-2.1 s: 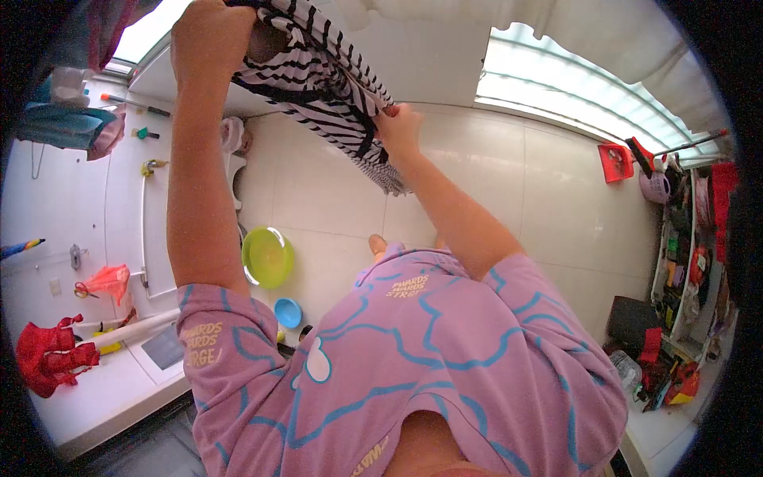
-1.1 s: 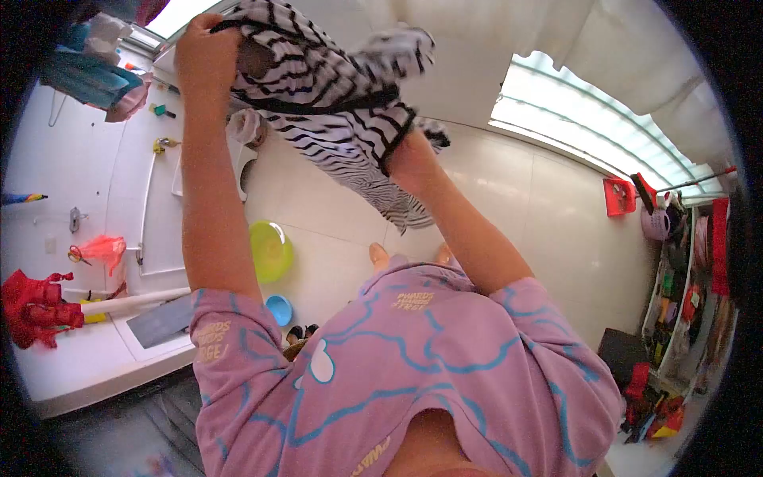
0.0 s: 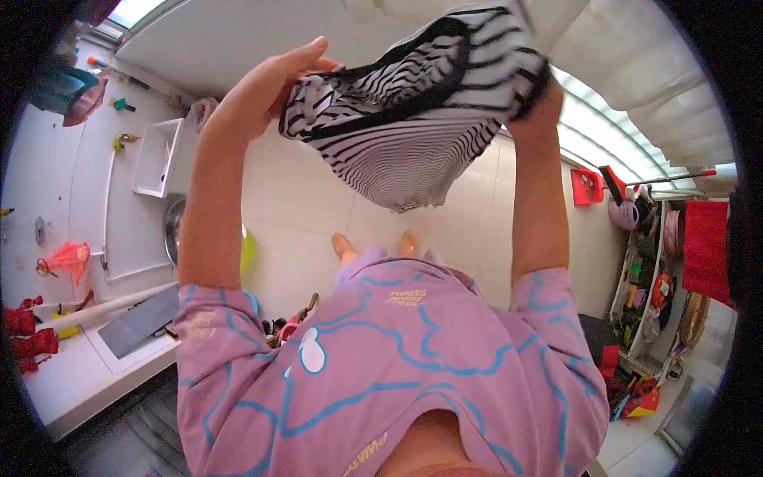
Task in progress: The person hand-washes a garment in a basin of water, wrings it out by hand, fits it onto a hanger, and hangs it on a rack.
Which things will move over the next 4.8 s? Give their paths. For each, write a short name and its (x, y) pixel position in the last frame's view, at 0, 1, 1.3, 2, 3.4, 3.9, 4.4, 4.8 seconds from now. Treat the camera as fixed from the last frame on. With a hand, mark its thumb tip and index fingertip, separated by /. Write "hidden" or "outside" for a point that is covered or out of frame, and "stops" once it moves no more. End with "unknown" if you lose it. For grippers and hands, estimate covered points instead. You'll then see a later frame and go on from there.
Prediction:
black and white striped sleeveless top: (405, 119) (431, 114) (473, 88) (540, 110) (487, 153) (555, 175) (548, 197) (639, 234)
green wire hanger: hidden hidden hidden hidden hidden (667, 187) (626, 182) (658, 145)
left hand: (329, 64)/(338, 75) (308, 33)/(314, 24) (308, 87)/(317, 83) unknown
right hand: (514, 62)/(481, 49) (511, 47)/(502, 41) (576, 27)/(533, 13) (598, 222)/(590, 191) unknown

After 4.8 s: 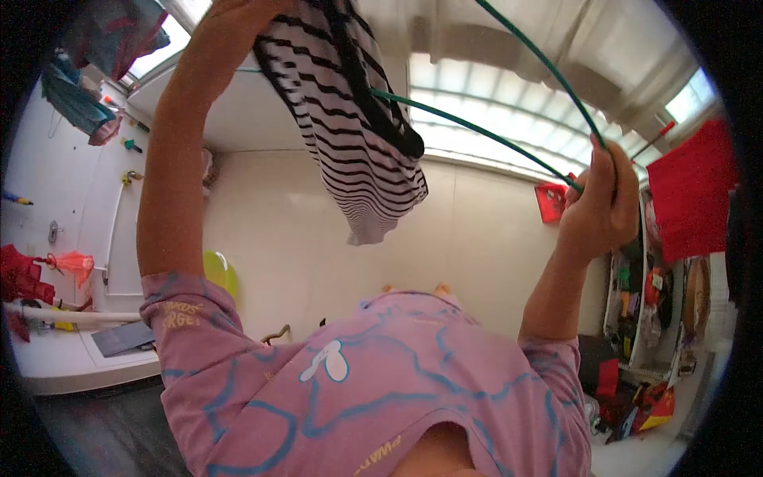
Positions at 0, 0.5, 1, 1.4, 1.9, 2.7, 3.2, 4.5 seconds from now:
black and white striped sleeveless top: (352, 119) (419, 155) (426, 158) (418, 148) (410, 164) (395, 136) (406, 108) (500, 126)
green wire hanger: (459, 66) (458, 110) (422, 101) (368, 71) (396, 96) (394, 30) outside (463, 16)
left hand: outside (400, 39)/(391, 32) (372, 64)/(368, 56) (319, 74)/(314, 65) (372, 88)/(363, 79) (268, 49)/(277, 31) (179, 7)/outside outside
right hand: (591, 146)/(600, 136) (446, 172)/(452, 145) (496, 135)/(487, 138) (513, 95)/(510, 91) (434, 72)/(441, 66) (529, 50)/(527, 37) (589, 62)/(591, 47) (627, 93)/(624, 79)

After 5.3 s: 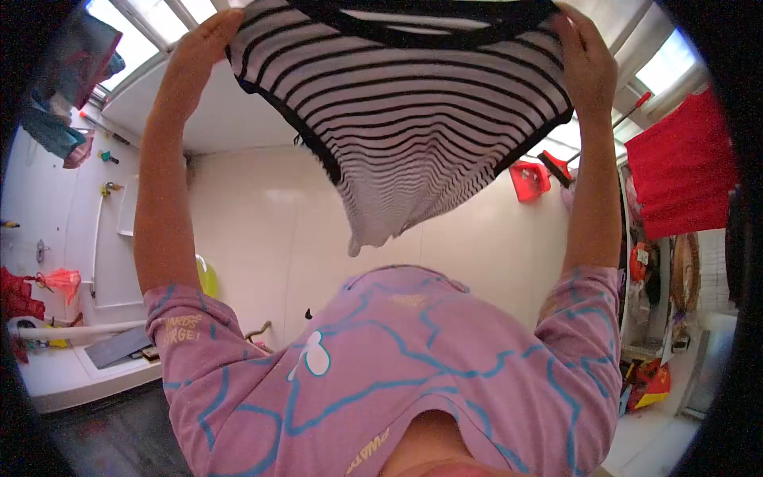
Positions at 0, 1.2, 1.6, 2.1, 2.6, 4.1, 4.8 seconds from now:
black and white striped sleeveless top: (399, 119) (418, 109) (500, 142) (632, 156) (671, 134) (640, 140) (653, 148)
green wire hanger: (411, 14) outside (647, 79) hidden hidden hidden hidden
left hand: (222, 28)/(233, 19) outside outside (302, 191)/(305, 191) (294, 218)/(297, 220) unknown
right hand: (560, 17)/(555, 10) (624, 103)/(650, 60) (689, 212)/(701, 195) unknown

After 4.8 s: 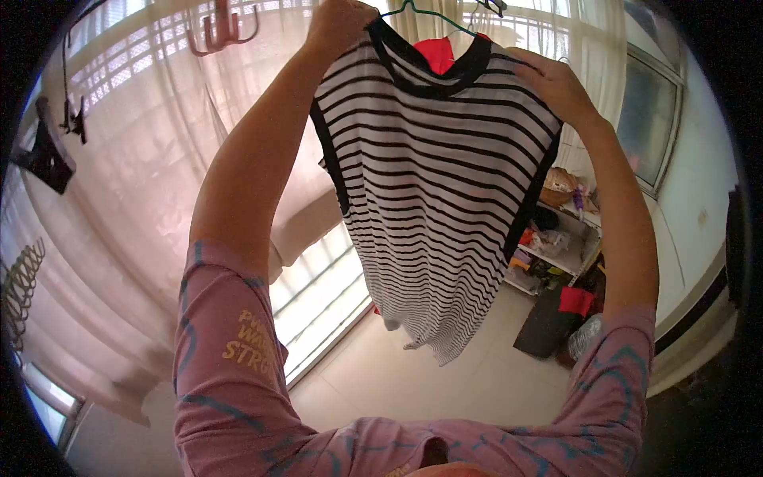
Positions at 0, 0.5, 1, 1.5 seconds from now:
black and white striped sleeveless top: (432, 185) (421, 190) (426, 238) (426, 238)
left hand: (354, 22)/(355, 16) (344, 41)/(347, 36) (278, 183)/(280, 159) outside
right hand: (516, 65)/(507, 52) (479, 38)/(483, 36) (505, 45)/(490, 28) (394, 386)/(392, 384)

